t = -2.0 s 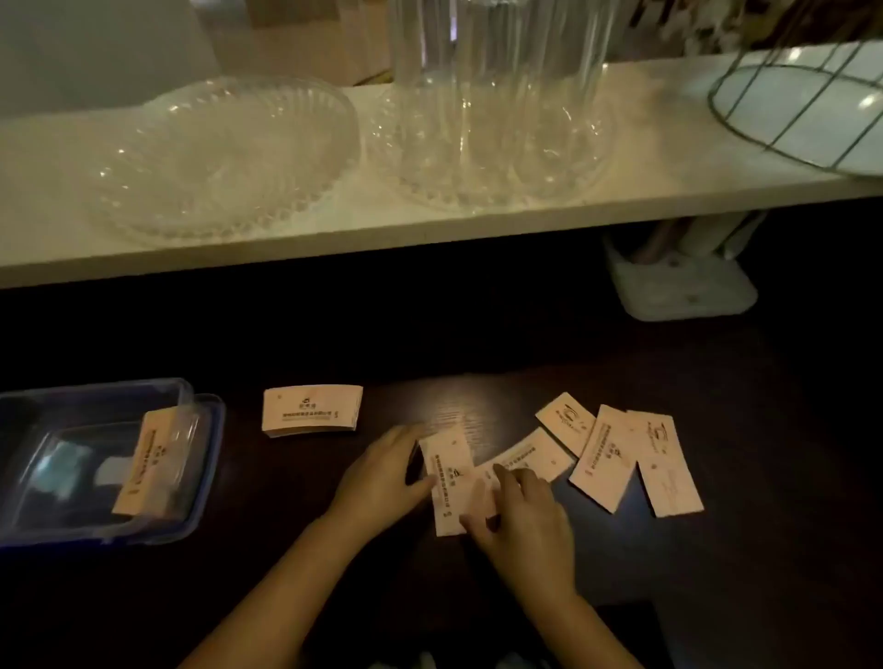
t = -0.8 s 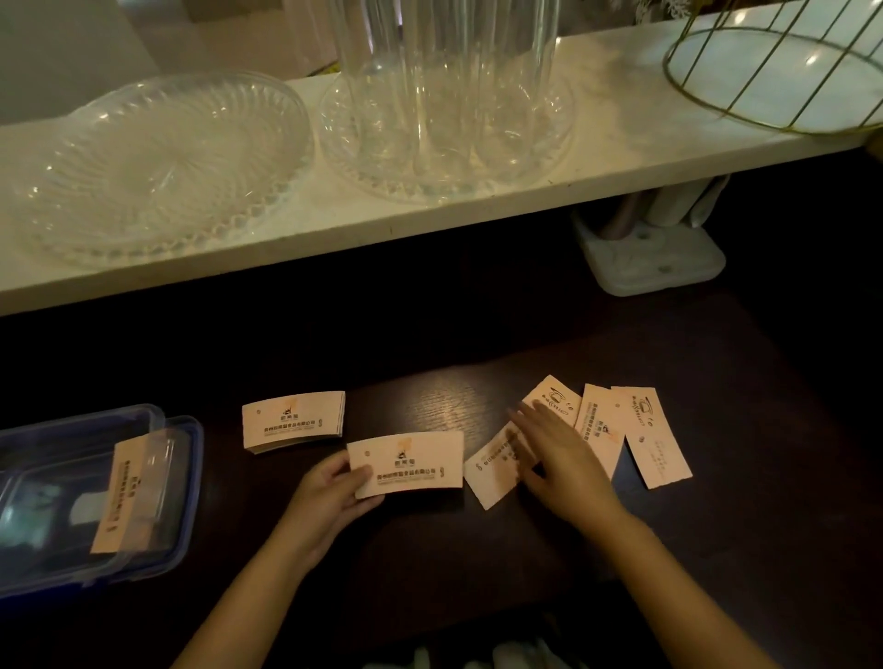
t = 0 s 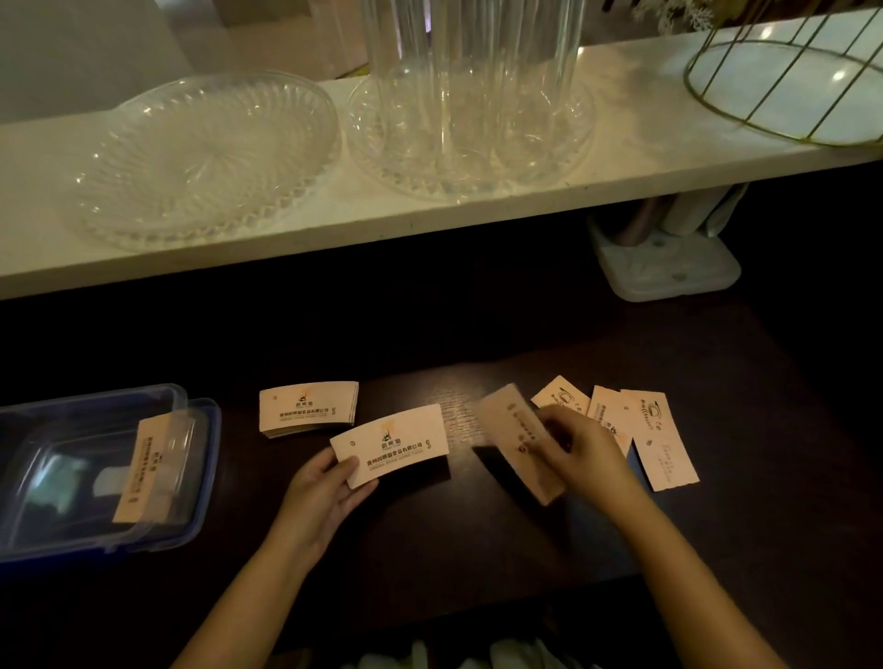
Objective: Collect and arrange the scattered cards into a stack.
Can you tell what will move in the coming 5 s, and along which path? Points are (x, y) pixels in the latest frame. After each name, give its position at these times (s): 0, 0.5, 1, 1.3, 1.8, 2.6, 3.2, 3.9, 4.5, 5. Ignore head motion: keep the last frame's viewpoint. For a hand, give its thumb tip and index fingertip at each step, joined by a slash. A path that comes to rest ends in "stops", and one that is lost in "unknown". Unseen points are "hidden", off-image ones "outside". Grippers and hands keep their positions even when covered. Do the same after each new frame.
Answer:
bunch of pink cards: (390, 444) (425, 436) (433, 450) (433, 448) (428, 440) (431, 444) (428, 424) (452, 438) (442, 427) (426, 410)
pink printed card: (523, 443) (478, 457) (450, 465) (451, 464) hidden hidden hidden hidden hidden hidden
pink printed card: (610, 423) (610, 423) (607, 435) (599, 432) (527, 444) (448, 459) hidden hidden hidden hidden
pink printed card: (564, 400) (564, 400) (564, 400) (564, 400) (564, 400) (564, 414) (498, 457) (459, 455) (447, 442) hidden
pink printed card: (660, 439) (660, 439) (660, 439) (660, 439) (660, 439) (660, 439) (660, 439) (649, 438) (646, 414) (482, 448)
left hand: (356, 459)/(359, 440) (395, 464)/(401, 442) (403, 465)/(402, 443) (401, 461)/(400, 442) (408, 450)/(410, 429) (404, 466)/(399, 439) (414, 450)/(411, 423) (423, 457)/(419, 432) (415, 446)/(410, 420) (417, 443)/(410, 416)
right hand: (527, 439)/(519, 412) (493, 451)/(515, 446) (582, 450)/(642, 446) (568, 465)/(627, 442) (555, 465)/(557, 438) (580, 443)/(578, 414) (524, 458)/(522, 438) (632, 464)/(663, 439) (671, 449)/(668, 433) (520, 442)/(506, 424)

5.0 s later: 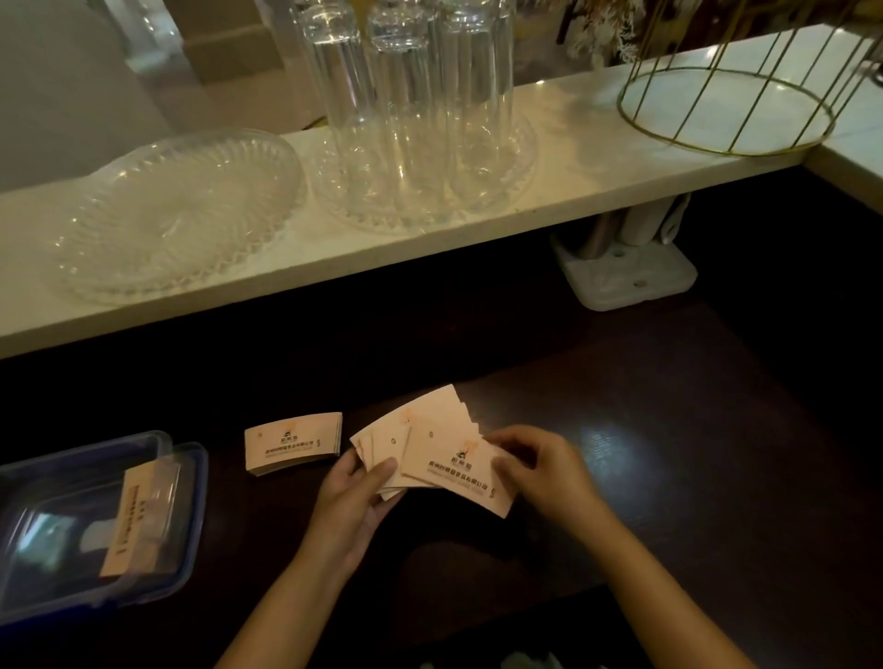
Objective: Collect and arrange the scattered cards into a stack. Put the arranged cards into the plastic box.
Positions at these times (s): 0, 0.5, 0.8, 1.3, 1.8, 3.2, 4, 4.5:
bunch of pink cards: (404, 433) (437, 455) (438, 462) (449, 483) (448, 480) (300, 452) (371, 468) (386, 477)
left hand: (397, 466)/(389, 440) (405, 469)/(403, 450) (395, 444)/(390, 441) (412, 468)/(407, 446) (424, 471)/(412, 444) (266, 454)/(260, 434) (324, 443)/(336, 436) (343, 463)/(334, 435)
right hand: (497, 456)/(480, 439) (472, 483)/(487, 393) (462, 477)/(466, 419) (478, 493)/(480, 440) (484, 488)/(482, 439) (325, 452)/(338, 418) (409, 478)/(390, 430) (420, 496)/(412, 440)

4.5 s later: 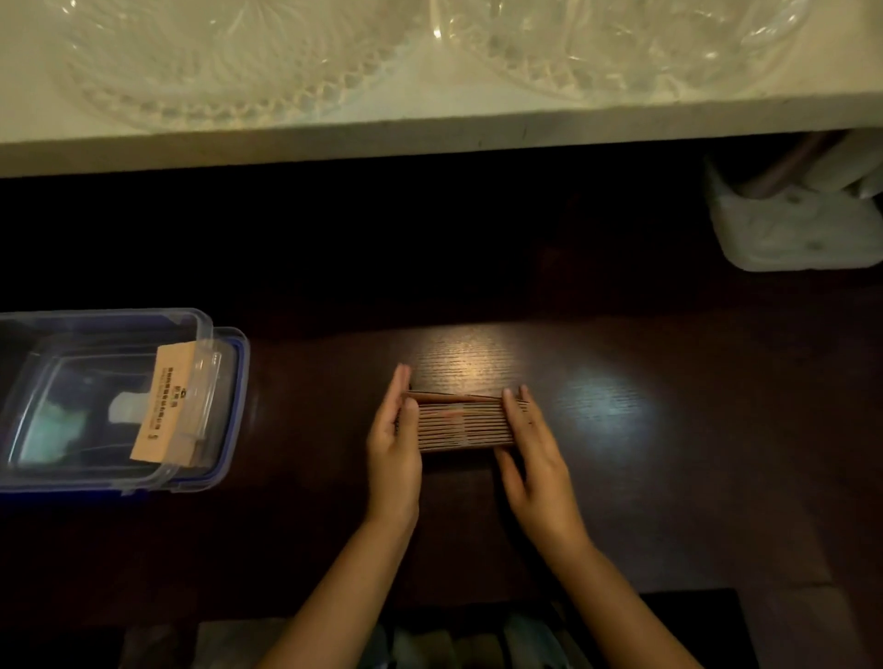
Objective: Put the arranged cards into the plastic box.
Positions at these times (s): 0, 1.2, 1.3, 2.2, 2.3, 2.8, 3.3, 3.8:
bunch of pink cards: (462, 422) (432, 405) (411, 400) (123, 435) (80, 410) (89, 399) (129, 405) (139, 406)
left hand: (414, 395)/(407, 360) (398, 408)/(395, 378) (400, 416)/(396, 394) (103, 425)/(109, 399) (56, 413)/(62, 391) (78, 391)/(67, 372) (107, 397)/(124, 382) (117, 396)/(142, 389)
right hand: (494, 448)/(503, 387) (453, 434)/(465, 399) (427, 436)/(440, 410) (145, 422)/(151, 379) (147, 401)/(136, 358) (140, 446)/(170, 408) (128, 441)/(167, 410) (134, 443)/(161, 410)

